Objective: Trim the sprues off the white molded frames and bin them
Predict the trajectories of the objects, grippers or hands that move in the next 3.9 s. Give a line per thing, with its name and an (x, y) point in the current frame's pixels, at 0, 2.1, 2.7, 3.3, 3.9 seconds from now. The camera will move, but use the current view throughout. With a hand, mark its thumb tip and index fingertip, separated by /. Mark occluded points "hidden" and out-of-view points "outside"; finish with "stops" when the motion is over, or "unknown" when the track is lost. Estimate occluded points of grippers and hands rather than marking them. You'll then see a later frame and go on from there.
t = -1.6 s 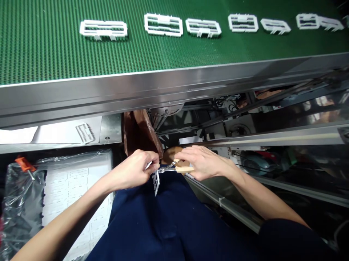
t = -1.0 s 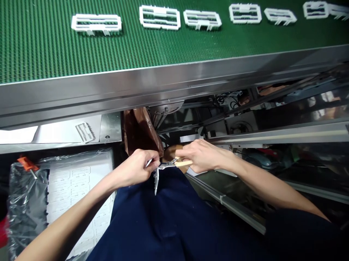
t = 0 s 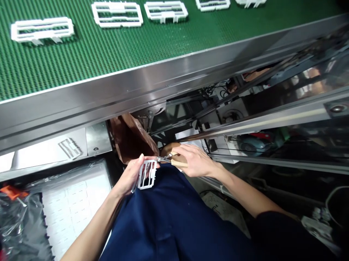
white molded plastic frame: (147, 174) (140, 145) (122, 168) (125, 170) (124, 167)
cutting pliers with cream handles: (173, 159) (228, 139) (155, 144) (154, 148) (151, 145)
left hand: (145, 154)/(157, 159) (146, 125)/(158, 129) (137, 175)/(131, 154) (145, 175)/(131, 154) (136, 166)/(135, 154)
right hand: (175, 164)/(173, 156) (223, 144)/(226, 140) (132, 159)/(137, 150) (133, 167)/(136, 154) (133, 157)/(136, 151)

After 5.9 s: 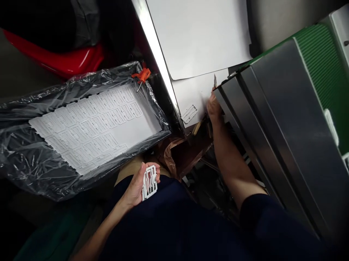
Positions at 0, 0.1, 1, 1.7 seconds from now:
white molded plastic frame: (149, 182) (150, 180) (187, 195) (185, 204)
small thin trimming knife: (215, 84) (214, 93) (197, 201) (193, 206)
left hand: (145, 162)/(158, 166) (148, 162)/(160, 164) (197, 201)/(200, 190) (195, 205)/(197, 198)

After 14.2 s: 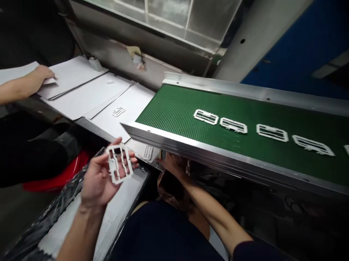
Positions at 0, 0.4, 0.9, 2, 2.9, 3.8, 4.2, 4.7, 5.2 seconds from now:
white molded plastic frame: (120, 163) (135, 194) (147, 194) (169, 220) (174, 213) (176, 214) (175, 217) (173, 225) (171, 226)
cutting pliers with cream handles: (165, 156) (161, 155) (181, 193) (194, 216) (208, 210) (207, 209) (204, 211) (199, 214) (192, 213)
left hand: (112, 151)/(123, 138) (126, 185)/(137, 175) (141, 183)/(151, 174) (171, 202)/(170, 203) (170, 198)/(170, 196) (167, 197)/(170, 199) (171, 202)/(167, 205) (169, 205)/(167, 208) (166, 212)/(159, 220)
right hand: (160, 159)/(165, 151) (162, 160)/(166, 150) (187, 192)/(179, 191) (176, 214)/(180, 205) (181, 212)/(184, 200) (184, 213)/(185, 201) (183, 215)/(184, 203) (180, 222)/(180, 210) (177, 222)/(177, 212)

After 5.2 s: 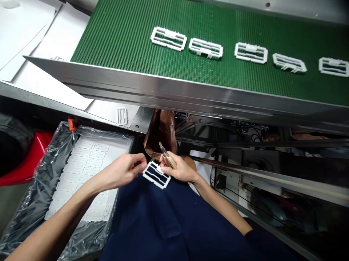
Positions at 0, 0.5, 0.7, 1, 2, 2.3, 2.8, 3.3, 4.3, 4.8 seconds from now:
white molded plastic frame: (156, 175) (155, 177) (155, 177) (157, 178) (164, 180) (163, 177) (164, 161) (165, 165) (164, 165) (162, 166)
cutting pliers with cream handles: (167, 157) (165, 158) (166, 159) (176, 168) (182, 167) (185, 160) (194, 151) (193, 144) (193, 157) (191, 158)
left hand: (148, 165)/(142, 173) (152, 163)/(151, 169) (153, 163)/(153, 169) (155, 163)/(154, 169) (165, 164)/(160, 171) (165, 161)/(165, 166) (166, 145)/(179, 147) (170, 146)/(183, 152) (167, 146)/(180, 152) (166, 147)/(180, 155)
right hand: (161, 170)/(161, 162) (160, 172)/(160, 165) (160, 173)/(160, 166) (177, 176)/(172, 165) (197, 168)/(192, 166) (195, 165)/(195, 166) (198, 157)/(196, 150) (193, 153)/(191, 146) (197, 164)/(195, 157) (198, 164)/(196, 161)

